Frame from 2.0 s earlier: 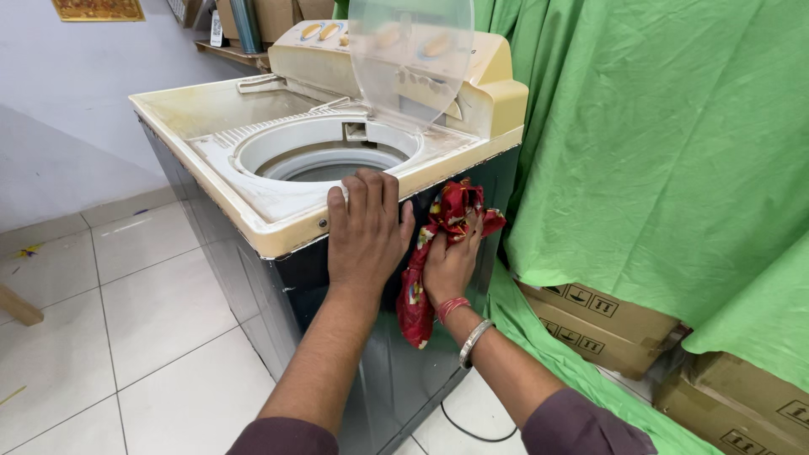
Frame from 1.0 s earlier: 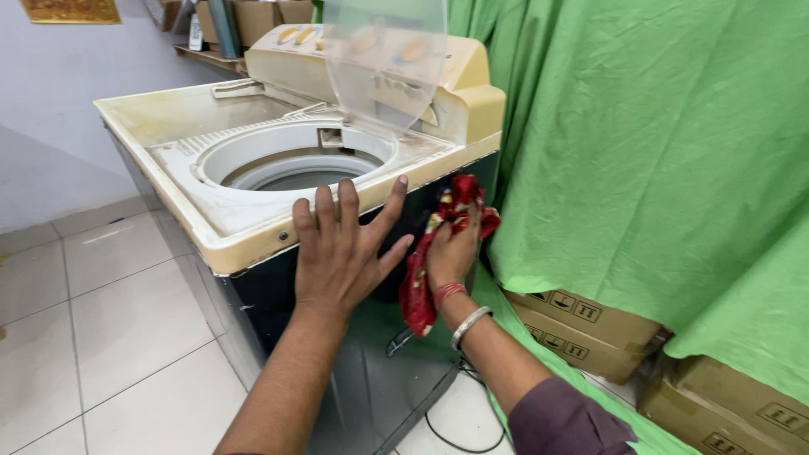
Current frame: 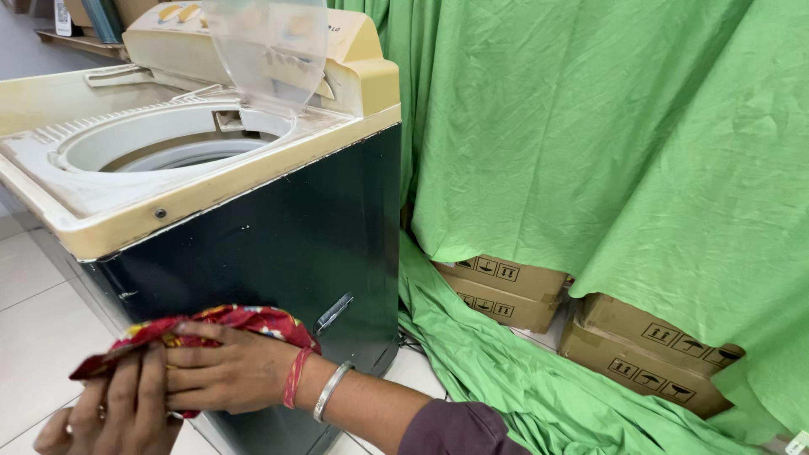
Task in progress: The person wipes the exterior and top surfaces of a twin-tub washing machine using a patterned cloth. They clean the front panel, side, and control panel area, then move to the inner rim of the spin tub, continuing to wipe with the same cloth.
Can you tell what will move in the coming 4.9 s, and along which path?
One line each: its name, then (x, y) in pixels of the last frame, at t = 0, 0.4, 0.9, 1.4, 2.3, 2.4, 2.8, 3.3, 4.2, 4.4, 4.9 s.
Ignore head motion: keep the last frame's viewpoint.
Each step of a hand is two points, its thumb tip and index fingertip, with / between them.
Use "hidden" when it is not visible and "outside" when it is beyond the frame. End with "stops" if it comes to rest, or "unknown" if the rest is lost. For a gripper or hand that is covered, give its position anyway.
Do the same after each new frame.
red patterned cloth: (215, 329) (254, 284) (304, 278) (238, 279) (323, 220) (329, 181) (338, 230) (375, 157) (369, 143) (398, 166) (335, 286)
left hand: (160, 380)/(147, 344) (238, 315)/(231, 270) (292, 321)/(292, 270) (225, 329)/(192, 307) (297, 213)/(265, 182) (285, 209)/(261, 184) (288, 207)/(248, 184) (275, 204)/(240, 177) (279, 203)/(254, 176) (278, 205)/(253, 174) (352, 313)/(353, 255)
right hand: (193, 394)/(167, 399) (287, 306)/(266, 284) (319, 314)/(326, 265) (239, 325)/(276, 248) (321, 229)/(345, 213) (337, 196)/(364, 178) (324, 249)/(352, 221) (366, 176)/(388, 151) (374, 157)/(390, 128) (387, 191)/(404, 168) (307, 317)/(305, 302)

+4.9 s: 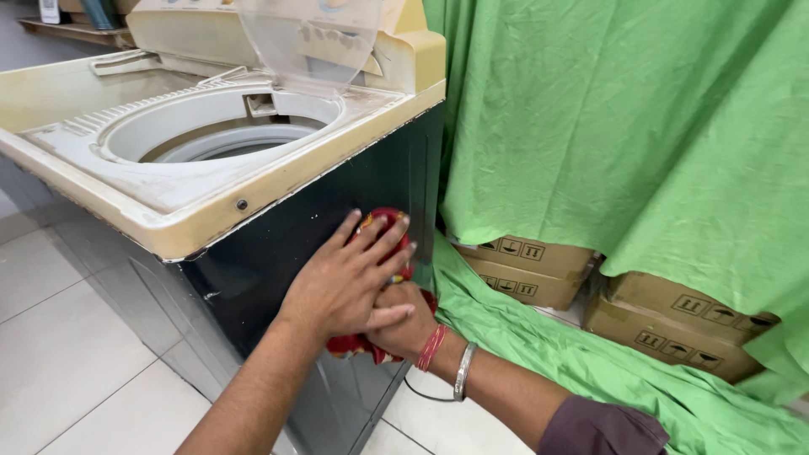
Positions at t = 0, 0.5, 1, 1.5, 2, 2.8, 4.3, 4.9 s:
red patterned cloth: (389, 272) (326, 390) (228, 346) (183, 269) (176, 257) (249, 224) (110, 212) (198, 235)
left hand: (418, 298)/(411, 238) outside/(323, 405) (257, 380)/(205, 346) (212, 302)/(147, 230) (197, 327)/(139, 264) (212, 223)/(216, 188) (100, 146)/(135, 163) (97, 162)/(124, 173)
right hand: (358, 307)/(354, 291) (295, 410)/(290, 381) (215, 385)/(256, 306) (189, 326)/(182, 242) (220, 308)/(206, 237) (255, 193)/(293, 186) (65, 215)/(67, 147) (183, 227)/(231, 200)

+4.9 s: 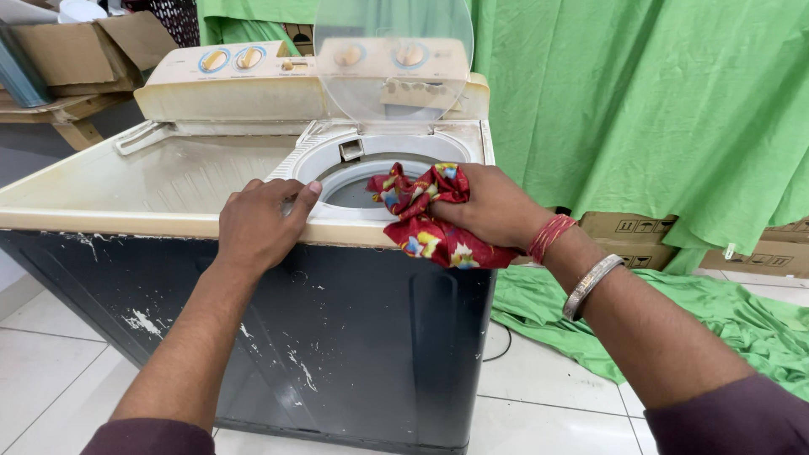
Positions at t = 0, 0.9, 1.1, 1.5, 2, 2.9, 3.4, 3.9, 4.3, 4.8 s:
red patterned cloth: (430, 217) (431, 153) (423, 168) (418, 191) (316, 193) (296, 224) (384, 268) (319, 259) (371, 249) (364, 236)
left hand: (319, 186)/(305, 198) (453, 197)/(414, 196) (448, 200)/(412, 195) (406, 192)/(389, 196) (280, 183)/(277, 161) (263, 178)/(269, 168) (401, 220)/(365, 166) (309, 197)/(290, 188) (342, 196)/(315, 175) (356, 227)/(332, 191)
right hand: (432, 210)/(439, 188) (441, 147)/(452, 135) (428, 166)/(448, 163) (420, 212)/(437, 192) (336, 236)/(322, 184) (331, 258)/(302, 201) (380, 182)/(365, 147) (393, 170)/(421, 179) (377, 238)/(392, 199) (382, 204)/(389, 201)

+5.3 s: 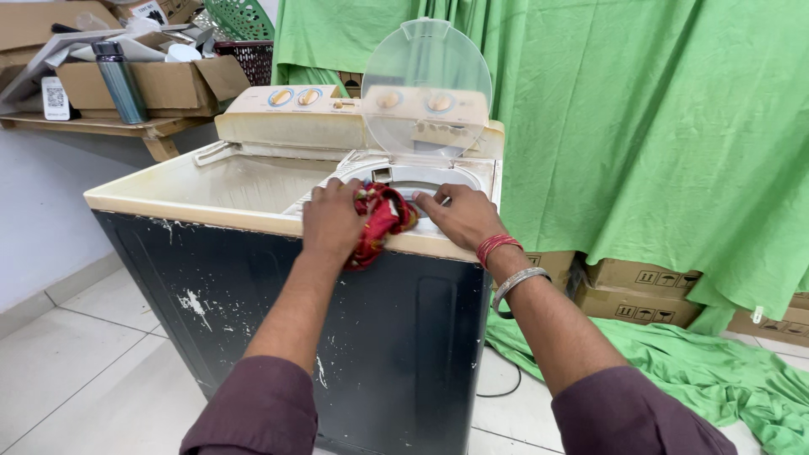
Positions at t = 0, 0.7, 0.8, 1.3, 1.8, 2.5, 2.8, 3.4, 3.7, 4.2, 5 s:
red patterned cloth: (377, 221) (391, 223) (377, 217) (411, 241) (334, 216) (363, 243) (307, 299) (303, 261) (297, 264) (295, 241) (294, 270)
left hand: (368, 213)/(357, 184) (383, 210)/(375, 196) (362, 195)/(358, 186) (410, 217)/(385, 207) (332, 203)/(303, 191) (382, 254)/(339, 230) (310, 315)/(277, 310) (306, 274)/(272, 257) (301, 282)/(267, 255) (283, 250)/(287, 228) (301, 294)/(285, 243)
right hand: (416, 197)/(437, 208) (410, 213)/(423, 216) (411, 208)/(434, 217) (407, 208)/(421, 184) (397, 220)/(423, 214) (403, 257)/(420, 223) (386, 249)/(415, 215) (388, 253)/(410, 216) (338, 287)/(338, 238) (322, 255)/(304, 225) (315, 256)/(310, 223)

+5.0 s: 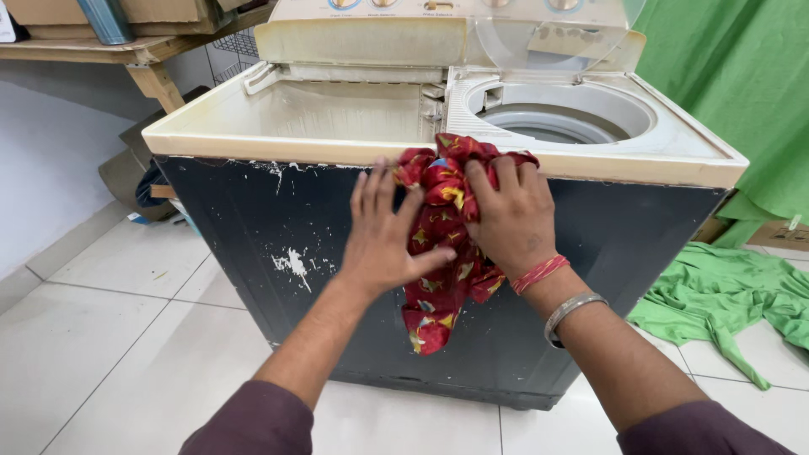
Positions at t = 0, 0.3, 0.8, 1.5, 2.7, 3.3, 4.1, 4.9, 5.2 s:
red patterned cloth: (445, 227) (439, 244) (488, 212) (455, 226) (528, 228) (498, 195) (471, 229) (503, 302) (470, 281)
left hand: (449, 256)/(422, 193) (420, 236)/(423, 222) (396, 184)/(400, 157) (392, 211)/(402, 149) (437, 186)/(407, 139) (462, 178)/(424, 122) (444, 268)/(467, 230) (480, 308)/(497, 269) (444, 280)/(456, 262)
right hand: (466, 207)/(469, 164) (459, 254)/(448, 196) (518, 216)/(509, 198) (438, 249)/(425, 229) (499, 250)/(503, 206) (478, 235)/(464, 179) (437, 267)/(432, 206) (536, 309)/(537, 274) (481, 308)/(503, 249)

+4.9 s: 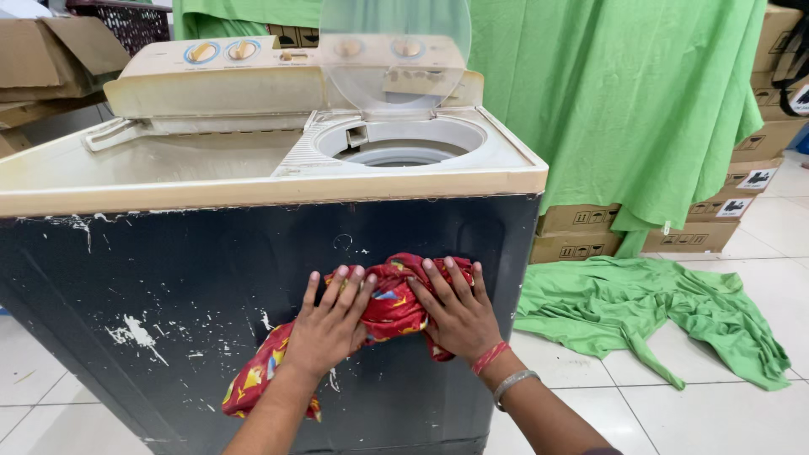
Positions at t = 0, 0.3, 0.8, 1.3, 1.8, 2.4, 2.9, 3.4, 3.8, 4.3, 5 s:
red patterned cloth: (382, 310) (350, 294) (195, 264) (229, 261) (184, 242) (151, 255) (169, 272) (153, 298) (113, 231) (83, 277) (116, 244)
left hand: (364, 319)/(370, 276) (328, 297)/(337, 277) (183, 265)/(142, 233) (242, 254)/(238, 215) (204, 260)/(153, 210) (152, 241)/(73, 233) (174, 252)/(115, 229) (168, 275)/(73, 281) (129, 219)/(35, 193) (82, 269)/(25, 257) (162, 229)/(115, 199)
right hand: (417, 312)/(408, 277) (362, 319)/(375, 257) (216, 290)/(204, 230) (249, 266)/(235, 222) (233, 249)/(208, 213) (243, 232)/(215, 198) (239, 237)/(216, 206) (237, 233)/(216, 203) (233, 232)/(216, 203) (233, 233)/(216, 203) (235, 238)/(225, 209)

